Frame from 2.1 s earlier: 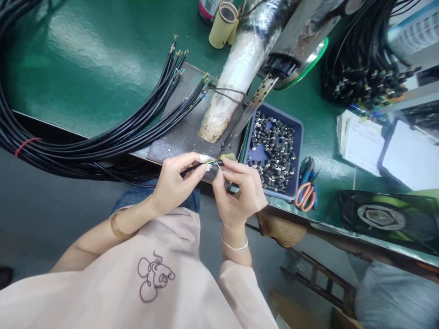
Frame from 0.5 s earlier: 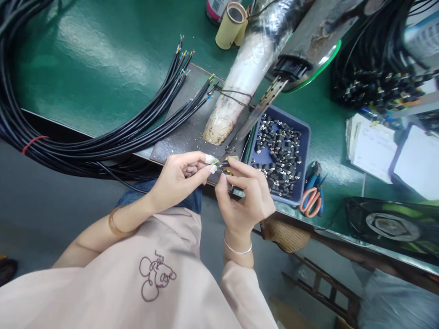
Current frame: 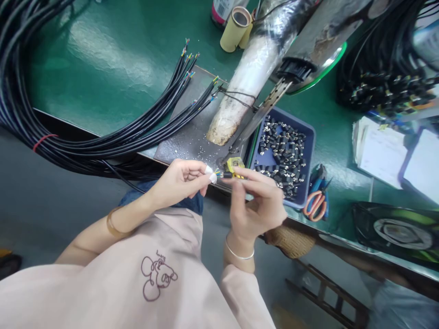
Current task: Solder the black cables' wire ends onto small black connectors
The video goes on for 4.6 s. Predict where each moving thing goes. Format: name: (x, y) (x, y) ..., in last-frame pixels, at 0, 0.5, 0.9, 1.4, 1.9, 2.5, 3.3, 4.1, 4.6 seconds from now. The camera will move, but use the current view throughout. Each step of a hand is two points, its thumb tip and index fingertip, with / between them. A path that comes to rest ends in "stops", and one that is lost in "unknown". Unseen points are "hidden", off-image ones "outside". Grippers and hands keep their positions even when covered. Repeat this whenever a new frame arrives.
black cable: (126, 180) (121, 182) (119, 182) (122, 181) (127, 179) (126, 178) (121, 180) (117, 183) (121, 183)
small black connector: (228, 175) (225, 182) (222, 180) (225, 173) (228, 164) (227, 165) (226, 181) (217, 184) (221, 186)
left hand: (224, 181)/(209, 188) (215, 186)/(212, 194) (215, 187)/(214, 190) (215, 176)/(216, 182) (217, 167)/(219, 173) (215, 167)/(220, 172) (212, 183)/(213, 186) (206, 184)/(201, 190) (215, 188)/(208, 191)
right hand: (235, 182)/(237, 185) (227, 181)/(221, 186) (223, 181)/(217, 181) (262, 193)/(275, 185) (225, 172)/(226, 175) (222, 176)/(224, 183) (228, 180)/(223, 191) (214, 184)/(213, 188) (224, 186)/(218, 187)

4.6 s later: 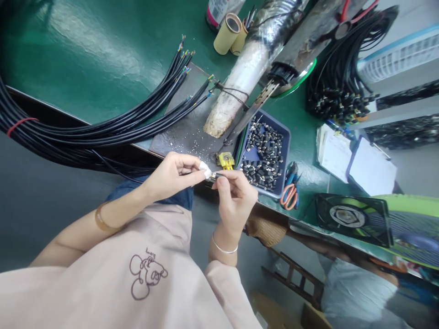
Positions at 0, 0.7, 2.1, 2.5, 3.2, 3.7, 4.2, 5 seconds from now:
black cable: (117, 172) (119, 165) stops
small black connector: (215, 175) (218, 161) (220, 163) (220, 159) (223, 159) (221, 157) (218, 162) (219, 158)
thin silver solder wire: hidden (256, 145) (259, 143) (252, 140) (254, 137) stops
left hand: (211, 178)/(203, 181) (211, 163)/(206, 168) (213, 165)/(207, 168) (215, 161)/(208, 165) (216, 163)/(211, 166) (214, 162)/(208, 166) (210, 164)/(205, 170) (212, 159)/(207, 165)
right hand: (218, 175)/(212, 178) (255, 182)/(260, 173) (208, 179)/(219, 178) (220, 168)/(220, 173) (223, 165)/(223, 172) (218, 163)/(218, 167) (217, 167)/(219, 174) (219, 162)/(218, 168)

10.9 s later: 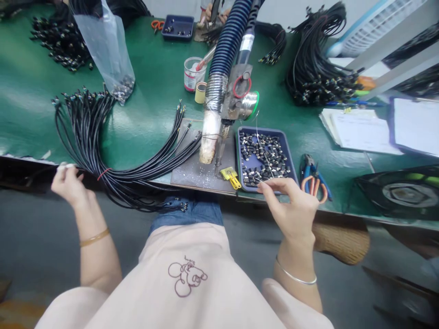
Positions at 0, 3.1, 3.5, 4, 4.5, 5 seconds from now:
black cable: hidden (89, 165) (66, 156) stops
black cable: hidden hidden hidden hidden (150, 179) (149, 188)
thin silver solder wire: (261, 149) (270, 134) (268, 132) (270, 131) (270, 133) (266, 135)
right hand: (261, 181)/(261, 188) (262, 159)/(264, 162) (257, 162)/(261, 164) (257, 161)/(261, 164) (258, 161)/(261, 165) (268, 156)/(270, 163)

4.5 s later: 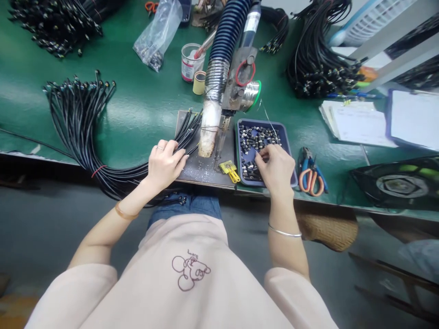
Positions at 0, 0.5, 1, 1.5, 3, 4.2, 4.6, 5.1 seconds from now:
black cable: (147, 174) (146, 183) (152, 190) (158, 192) (156, 195) (158, 193) stops
small black connector: hidden (267, 147) (241, 174) (223, 174) (216, 178) (220, 175) (221, 174) (220, 169)
thin silver solder wire: (270, 125) (266, 127) (244, 147) (238, 145) (234, 144) (244, 149) (244, 147) (244, 145)
left hand: (183, 154)/(181, 154) (193, 172)/(195, 169) (217, 187)/(211, 192) (221, 180)/(212, 178) (217, 182)/(210, 191) (219, 178)/(216, 180) (219, 176)/(214, 178) (220, 172)/(213, 175)
right hand: (257, 154)/(260, 159) (267, 149)/(269, 156) (243, 177)/(245, 181) (228, 179)/(227, 182) (216, 182)/(215, 186) (222, 178)/(224, 183) (222, 177)/(224, 182) (221, 175)/(221, 179)

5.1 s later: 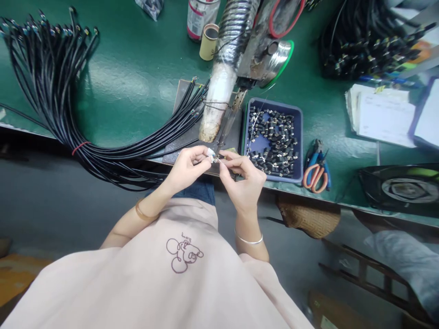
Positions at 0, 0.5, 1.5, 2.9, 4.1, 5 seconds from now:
small black connector: (220, 157) (220, 157) (216, 171) (219, 159) (216, 167) (214, 176)
thin silver solder wire: (253, 131) (253, 130) (249, 132) (259, 131) (248, 133) (250, 139)
left hand: (219, 161)/(211, 164) (217, 160)/(210, 163) (214, 174)/(209, 178) (213, 163)/(206, 169) (213, 172)/(207, 177) (211, 179)/(206, 183)
right hand: (220, 164)/(219, 169) (220, 161)/(218, 168) (225, 161)/(228, 165) (221, 163)/(217, 172) (218, 168)/(219, 175) (216, 177)/(212, 179)

